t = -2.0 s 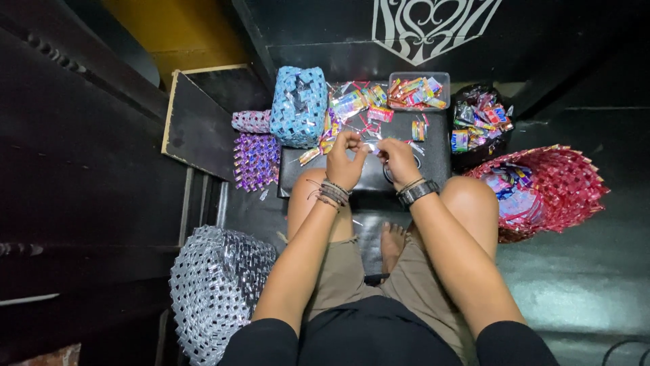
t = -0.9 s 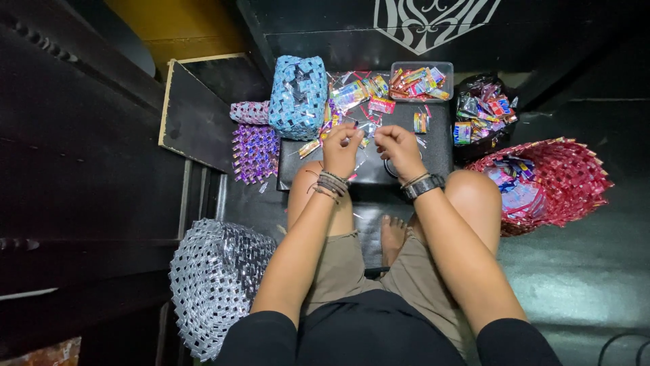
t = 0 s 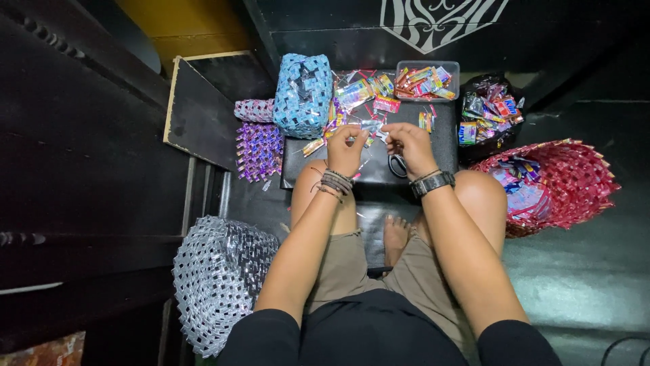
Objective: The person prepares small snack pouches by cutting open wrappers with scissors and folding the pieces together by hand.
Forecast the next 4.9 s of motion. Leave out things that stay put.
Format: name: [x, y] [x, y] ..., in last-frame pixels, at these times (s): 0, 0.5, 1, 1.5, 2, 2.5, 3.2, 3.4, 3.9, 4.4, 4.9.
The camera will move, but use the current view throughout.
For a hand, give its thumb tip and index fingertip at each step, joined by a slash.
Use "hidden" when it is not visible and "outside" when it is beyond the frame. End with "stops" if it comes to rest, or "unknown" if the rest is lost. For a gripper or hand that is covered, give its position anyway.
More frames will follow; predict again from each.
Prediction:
left hand: [366, 131]/[364, 135] [379, 142]/[377, 144] [371, 135]/[368, 141] [376, 142]/[372, 144] [371, 137]/[370, 141] [361, 133]/[361, 135] [366, 134]/[365, 141] [375, 140]/[374, 144] [364, 132]/[365, 136] [366, 140]/[364, 136] [365, 132]/[366, 135]
right hand: [391, 133]/[384, 130] [388, 139]/[387, 143] [375, 139]/[380, 138] [386, 138]/[384, 143] [378, 142]/[381, 145] [381, 136]/[377, 138] [396, 124]/[387, 128] [379, 133]/[383, 134] [380, 131]/[373, 137] [373, 137]/[378, 135] [379, 131]/[378, 141]

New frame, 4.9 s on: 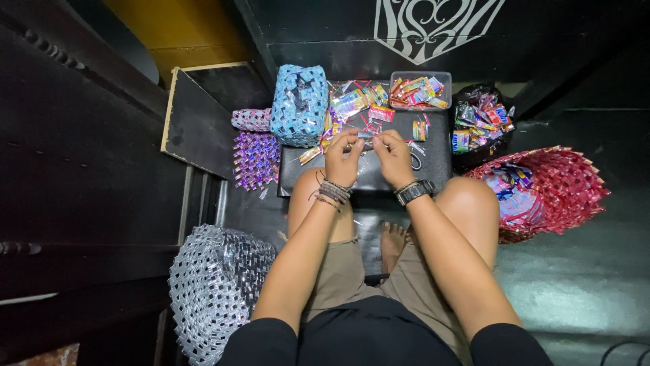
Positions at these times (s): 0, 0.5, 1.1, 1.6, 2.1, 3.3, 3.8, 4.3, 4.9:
small red and silver foil wrapper: [367, 136] [370, 137] [366, 137] [368, 138] [367, 141] [366, 133] [369, 145] [371, 138] [374, 148]
left hand: [361, 139]/[362, 142] [365, 143]/[364, 142] [363, 144]/[361, 148] [361, 142]/[361, 146] [357, 140]/[358, 145] [361, 138]/[359, 143] [371, 145]/[369, 150] [371, 141]/[366, 133] [365, 141]/[374, 154]
right hand: [374, 138]/[373, 148] [374, 143]/[375, 142] [369, 146]/[374, 144] [370, 148]/[376, 148] [383, 142]/[376, 142] [372, 143]/[372, 145] [373, 148]/[378, 149] [374, 150]/[378, 146] [371, 155]/[377, 150]

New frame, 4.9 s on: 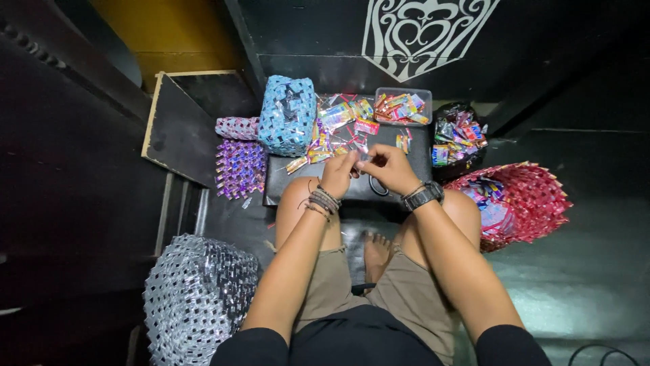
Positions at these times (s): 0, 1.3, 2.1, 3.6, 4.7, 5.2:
left hand: [353, 151]/[361, 164] [360, 161]/[356, 159] [359, 162]/[353, 162] [356, 159]/[352, 159] [355, 157]/[352, 155] [349, 156]/[348, 149]

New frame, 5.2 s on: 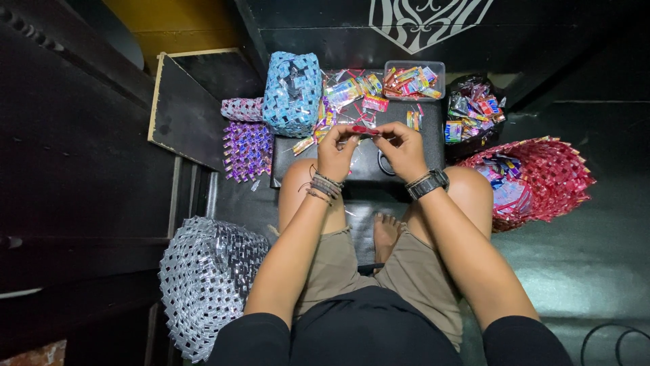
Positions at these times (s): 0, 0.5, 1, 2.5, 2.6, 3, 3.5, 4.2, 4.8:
small red and silver foil wrapper: [365, 131] [364, 135] [362, 138] [366, 143] [366, 141] [367, 141] [365, 147] [360, 152] [349, 154]
left hand: [355, 136]/[354, 128] [353, 137]/[355, 132] [357, 137]/[359, 127] [362, 139]/[363, 139] [359, 138]/[360, 137] [357, 135]/[358, 134] [363, 139]/[363, 137] [357, 149]/[354, 148] [343, 150]/[342, 150]
right hand: [373, 137]/[374, 132] [369, 140]/[370, 135] [370, 141]/[368, 138] [370, 133]/[373, 137] [372, 131]/[371, 134] [377, 132]/[368, 128] [369, 136]/[364, 133] [365, 139]/[356, 136] [357, 148]/[349, 144]

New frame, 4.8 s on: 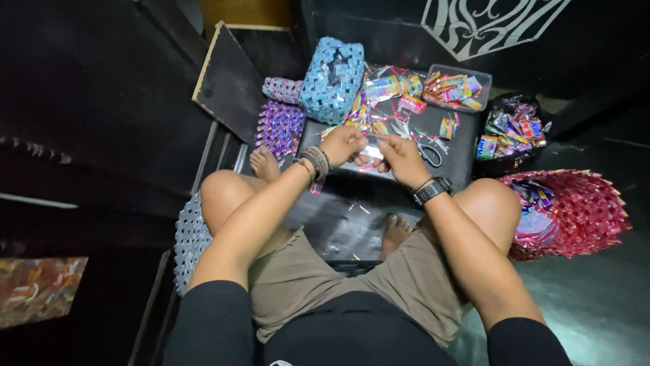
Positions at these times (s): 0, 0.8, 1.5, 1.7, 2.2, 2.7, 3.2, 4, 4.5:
small red and silver foil wrapper: [372, 147] [353, 94] [346, 94] [349, 88] [351, 96] [349, 95] [356, 95] stops
left hand: [367, 142]/[366, 142] [347, 90]/[347, 95] [344, 92]/[348, 89] [340, 83]/[346, 78] [347, 93]/[352, 90] [346, 94]/[348, 96] [346, 89]/[352, 96] [352, 91]/[353, 94] [348, 86]/[349, 90]
right hand: [380, 142]/[373, 137] [357, 85]/[350, 86] [350, 86]/[345, 80] [357, 81]/[350, 72] [362, 94]/[352, 89] [356, 90]/[354, 85] [355, 93]/[357, 89] [359, 89]/[361, 91] [368, 81]/[364, 91]

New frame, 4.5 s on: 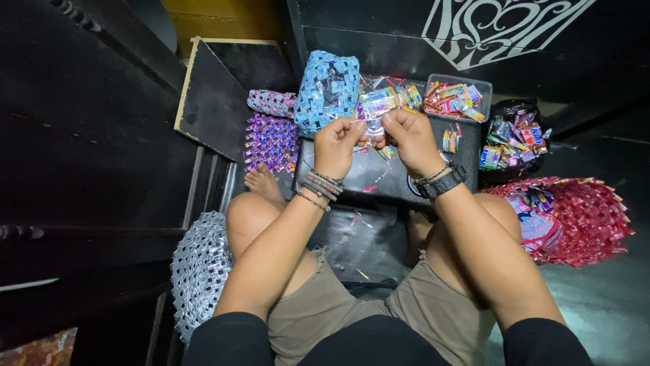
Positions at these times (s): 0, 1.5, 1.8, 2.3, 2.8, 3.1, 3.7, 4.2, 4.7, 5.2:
left hand: [363, 122]/[363, 126] [357, 128]/[358, 130] [360, 123]/[358, 128] [349, 120]/[355, 128] [362, 124]/[361, 129] [358, 122]/[361, 131] [363, 124]/[364, 127] [356, 120]/[354, 126] [350, 119]/[350, 130] [358, 131]/[359, 133]
right hand: [385, 115]/[379, 125] [365, 126]/[368, 127] [374, 116]/[377, 118] [381, 112]/[382, 113] [388, 109]/[375, 113] [372, 119]/[375, 124] [371, 121]/[371, 123] [370, 121]/[370, 121] [372, 122]/[373, 122] [375, 129]/[375, 128]

